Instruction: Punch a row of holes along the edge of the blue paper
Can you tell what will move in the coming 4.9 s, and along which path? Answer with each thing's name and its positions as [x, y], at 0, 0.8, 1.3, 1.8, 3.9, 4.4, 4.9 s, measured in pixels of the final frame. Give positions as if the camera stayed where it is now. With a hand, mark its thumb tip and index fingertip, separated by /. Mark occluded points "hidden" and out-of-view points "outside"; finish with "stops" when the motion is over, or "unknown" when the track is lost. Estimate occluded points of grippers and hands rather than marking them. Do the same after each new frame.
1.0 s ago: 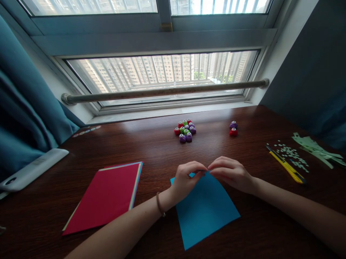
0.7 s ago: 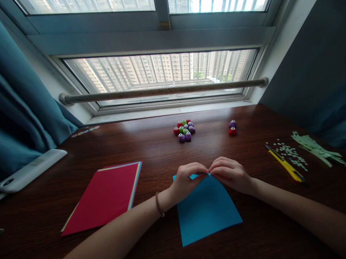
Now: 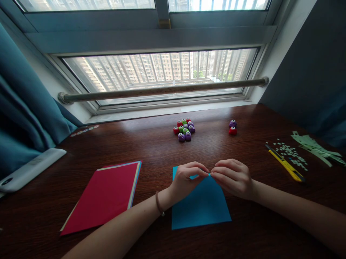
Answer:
blue paper sheet: [199, 197] [209, 204] [207, 199] [201, 196] [194, 188] [195, 189] [192, 184]
left hand: [207, 176]/[210, 179] [212, 178]/[215, 183] [219, 188]/[218, 191] [223, 191]/[221, 196] [209, 172]/[214, 182] [217, 198]/[216, 185] [211, 189]/[211, 177]
right hand: [216, 178]/[212, 177] [223, 186]/[216, 183] [216, 186]/[221, 190] [217, 180]/[221, 185] unknown

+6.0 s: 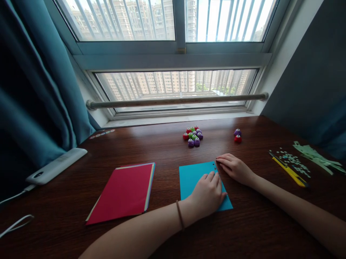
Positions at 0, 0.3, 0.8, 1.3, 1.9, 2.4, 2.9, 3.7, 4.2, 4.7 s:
small purple craft punch: [197, 142] [197, 142] [197, 142] [197, 142] [197, 142] [197, 142] [218, 156] [222, 163] stops
right hand: [223, 164]/[215, 161] [223, 165]/[216, 161] [224, 165]/[216, 162] [223, 165]/[216, 161] [219, 162]/[214, 159] [195, 142]/[197, 140] [218, 156]/[217, 151] [223, 167]/[219, 159] stops

